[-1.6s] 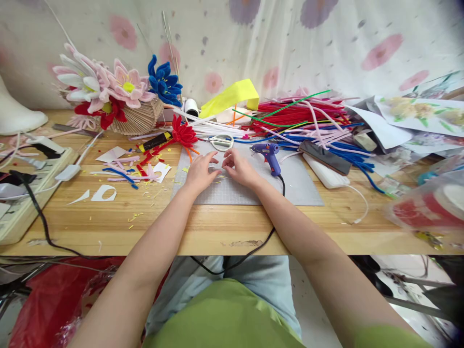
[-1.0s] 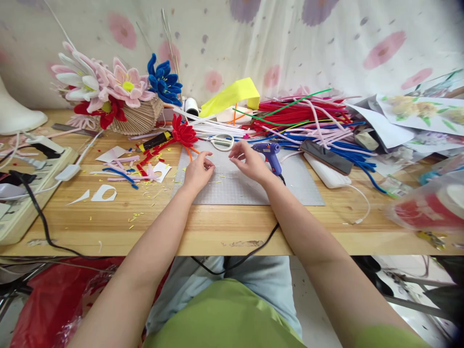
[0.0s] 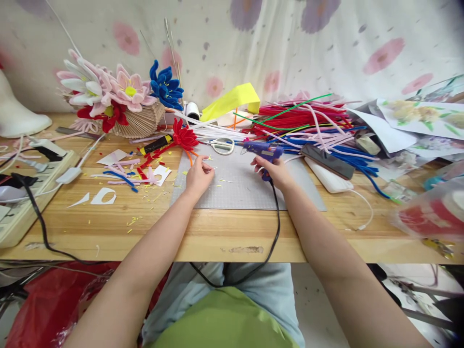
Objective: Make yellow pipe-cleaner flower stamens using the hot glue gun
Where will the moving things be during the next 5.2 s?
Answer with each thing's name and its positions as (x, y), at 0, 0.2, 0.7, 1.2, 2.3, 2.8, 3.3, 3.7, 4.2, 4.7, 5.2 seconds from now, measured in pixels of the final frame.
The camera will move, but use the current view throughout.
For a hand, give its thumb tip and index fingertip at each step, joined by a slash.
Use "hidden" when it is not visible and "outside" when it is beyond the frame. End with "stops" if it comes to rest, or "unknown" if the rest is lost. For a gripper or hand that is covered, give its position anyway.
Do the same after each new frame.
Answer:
blue hot glue gun: (266, 153) (248, 164) (245, 166) (245, 166) (245, 166) (246, 166) (263, 155) stops
small yellow fringed strip: hidden hidden hidden hidden hidden hidden hidden hidden hidden (206, 169) (230, 168)
thin white stamen stem: (215, 169) (216, 170) (216, 170) (216, 169) (217, 170) (217, 170) (210, 165) (191, 151) (188, 163) (190, 163) (207, 170)
left hand: (213, 171)/(209, 159) (213, 171)/(209, 159) (214, 171)/(211, 159) (214, 171)/(211, 159) (214, 172)/(212, 159) (214, 171)/(212, 158) (210, 166)/(206, 154) (190, 152)/(182, 143) (187, 164)/(181, 154) (189, 163)/(184, 151) (205, 171)/(205, 157)
right hand: (254, 158)/(254, 163) (239, 170)/(244, 175) (235, 173)/(237, 173) (236, 173)/(239, 173) (236, 174)/(242, 177) (238, 172)/(242, 175) (253, 159)/(258, 167) (260, 152)/(272, 143) (208, 173)/(208, 162) (212, 167)/(210, 157) (232, 170)/(232, 159)

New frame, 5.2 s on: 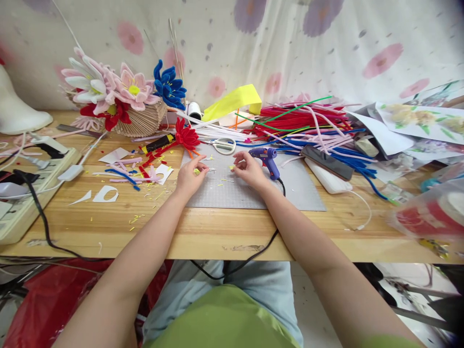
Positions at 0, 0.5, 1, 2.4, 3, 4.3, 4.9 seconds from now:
small yellow fringed strip: (232, 167) (228, 170) (225, 173) (226, 172) (224, 172) stops
thin white stamen stem: (210, 169) (217, 172) (220, 175) (217, 177) (217, 173) stops
left hand: (207, 170)/(207, 156) (214, 174)/(217, 160) (215, 175)/(217, 158) (215, 179)/(216, 162) (214, 172)/(212, 160) (214, 176)/(210, 161) (217, 175)/(214, 162)
right hand: (234, 169)/(234, 159) (233, 170)/(228, 160) (229, 173)/(221, 164) (232, 172)/(224, 163) (228, 173)/(226, 160) (221, 174)/(224, 164) (223, 173)/(225, 162)

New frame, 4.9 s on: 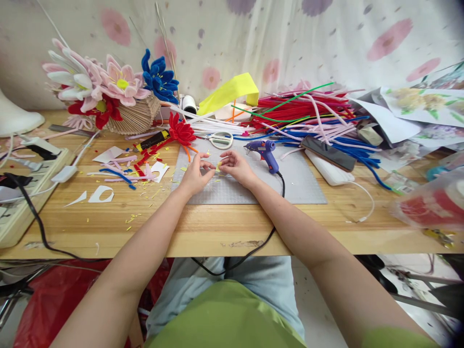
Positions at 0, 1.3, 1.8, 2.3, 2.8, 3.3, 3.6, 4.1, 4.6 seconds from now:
left hand: (213, 171)/(209, 158) (216, 164)/(204, 152) (213, 162)/(200, 153) (212, 161)/(201, 151) (216, 163)/(202, 150) (213, 163)/(200, 152) (213, 163)/(199, 152) (215, 163)/(197, 152) (211, 162)/(200, 153)

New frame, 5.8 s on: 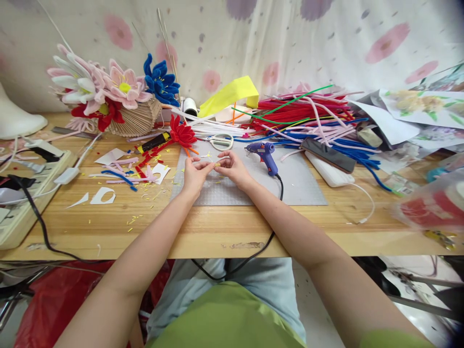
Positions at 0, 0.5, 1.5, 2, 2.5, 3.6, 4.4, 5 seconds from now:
blue hot glue gun: (265, 152) (265, 152) (265, 152) (265, 152) (265, 152) (265, 152) (263, 151) (236, 160)
small yellow fringed strip: (215, 165) (216, 164) (217, 168) (217, 168) (217, 167) (216, 166) (198, 165) (198, 169)
left hand: (215, 163)/(198, 159) (216, 163)/(201, 158) (218, 165)/(200, 159) (216, 165)/(200, 157) (216, 164)/(199, 156) (215, 164)/(200, 155) (201, 159)/(187, 158) (203, 163)/(188, 160)
right hand: (213, 168)/(219, 157) (213, 168)/(219, 158) (211, 171)/(218, 160) (213, 172)/(220, 160) (213, 169)/(220, 160) (214, 169)/(222, 158) (257, 165)/(263, 161) (227, 167)/(234, 173)

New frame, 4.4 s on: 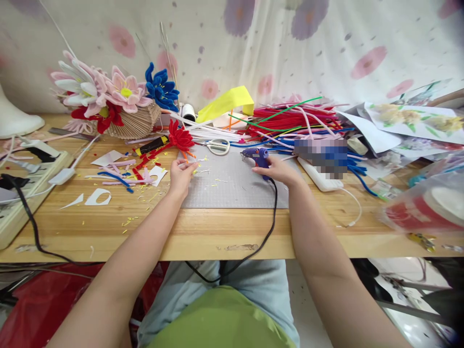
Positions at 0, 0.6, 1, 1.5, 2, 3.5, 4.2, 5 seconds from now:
blue hot glue gun: (258, 156) (232, 164) (230, 166) (229, 166) (230, 165) (245, 157) (259, 153) (259, 155)
small yellow fringed strip: (195, 168) (195, 172) (197, 174) (197, 173) (198, 173) (196, 173) (196, 172) (205, 169)
left hand: (198, 163)/(185, 161) (200, 166)/(185, 163) (202, 168)/(188, 164) (202, 167)/(189, 163) (202, 167)/(190, 164) (201, 166)/(186, 162) (199, 163)/(185, 159) (207, 166)/(195, 154)
right hand: (252, 169)/(258, 165) (224, 170)/(230, 176) (223, 173)/(227, 176) (223, 173)/(225, 175) (223, 173)/(226, 175) (236, 162)/(245, 171) (250, 157)/(257, 162) (204, 175)/(211, 162)

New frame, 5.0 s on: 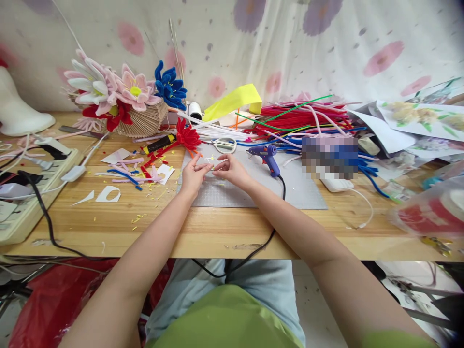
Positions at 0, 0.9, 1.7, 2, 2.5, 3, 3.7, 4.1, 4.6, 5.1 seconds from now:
left hand: (214, 165)/(202, 152) (215, 167)/(198, 149) (222, 170)/(223, 138) (224, 175)/(223, 143) (193, 162)/(190, 157) (184, 159)/(183, 149) (192, 165)/(191, 151) (212, 172)/(210, 153) (210, 170)/(210, 156) (208, 168)/(206, 156)
right hand: (212, 173)/(218, 161) (212, 173)/(211, 159) (239, 159)/(237, 155) (240, 159)/(238, 154) (239, 155)/(240, 157) (231, 160)/(228, 153) (220, 166)/(213, 159) (217, 165)/(213, 155) (223, 165)/(217, 156) (219, 169)/(214, 161)

